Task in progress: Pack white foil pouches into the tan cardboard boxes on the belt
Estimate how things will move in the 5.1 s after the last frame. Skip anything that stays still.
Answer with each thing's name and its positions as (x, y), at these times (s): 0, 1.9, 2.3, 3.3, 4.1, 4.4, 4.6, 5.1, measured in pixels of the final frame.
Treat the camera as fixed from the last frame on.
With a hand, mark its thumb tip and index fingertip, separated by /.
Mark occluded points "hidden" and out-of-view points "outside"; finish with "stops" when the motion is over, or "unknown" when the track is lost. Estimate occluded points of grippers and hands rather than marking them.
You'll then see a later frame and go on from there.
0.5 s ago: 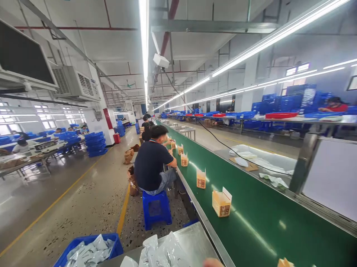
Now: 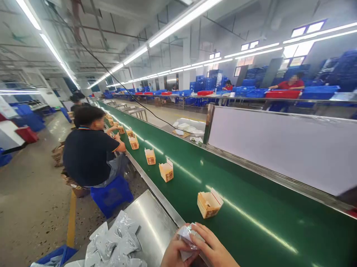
white foil pouch: hidden outside outside (204, 221) hidden hidden hidden hidden
white foil pouch: hidden hidden hidden hidden hidden (112, 251) (112, 251) (103, 254)
tan cardboard box: hidden (174, 197) (174, 197) (174, 197) (207, 220) (170, 197) stops
left hand: (193, 251)/(193, 236) outside outside (188, 225)/(186, 222) (207, 252)/(191, 215) outside/(183, 254) outside outside

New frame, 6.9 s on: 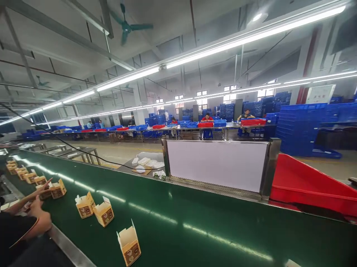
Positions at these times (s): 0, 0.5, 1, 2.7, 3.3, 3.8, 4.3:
tan cardboard box: hidden hidden hidden outside outside (143, 250) (143, 250)

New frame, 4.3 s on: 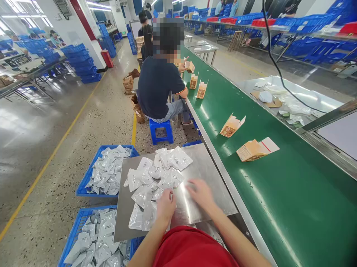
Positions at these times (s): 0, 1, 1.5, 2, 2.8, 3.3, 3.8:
white foil pouch: (172, 179) (256, 211) (302, 168) hidden hidden hidden hidden
white foil pouch: hidden hidden hidden hidden hidden (185, 162) (195, 172)
tan cardboard box: hidden (289, 161) (302, 172) (331, 194) (226, 108) stops
left hand: (174, 197)/(176, 196) (266, 230)/(253, 194) (294, 187)/(275, 160) (302, 205)/(290, 176) (253, 225)/(255, 220) (213, 230)/(217, 227) (197, 194)/(188, 182)
right hand: (177, 188)/(180, 178) (269, 218)/(262, 208) (311, 179)/(300, 178) (312, 194)/(309, 193) outside (186, 168)/(192, 158) (204, 177)/(198, 174)

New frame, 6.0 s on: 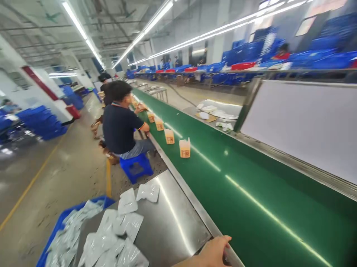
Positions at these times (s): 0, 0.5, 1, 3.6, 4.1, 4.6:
white foil pouch: (149, 191) (149, 191) (160, 206) hidden hidden hidden
white foil pouch: (128, 201) (128, 201) (128, 201) (155, 193) (180, 200) (229, 214)
left hand: outside/(231, 240) outside/(188, 257) (169, 245)/(170, 234) outside/(179, 260) unknown

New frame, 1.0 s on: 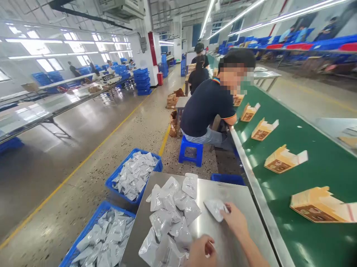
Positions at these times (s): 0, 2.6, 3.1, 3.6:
white foil pouch: (190, 185) (215, 193) (266, 243) outside
left hand: (214, 256)/(216, 246) outside unknown
right hand: (222, 210)/(223, 205) (215, 200)/(217, 186) unknown

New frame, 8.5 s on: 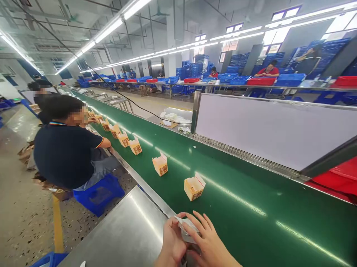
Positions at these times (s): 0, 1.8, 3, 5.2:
left hand: (183, 220)/(187, 216) outside (156, 254)/(158, 244) (128, 250)/(129, 252)
right hand: (195, 247)/(182, 225) (121, 266)/(125, 263) (166, 256)/(155, 237) (133, 249)/(135, 245)

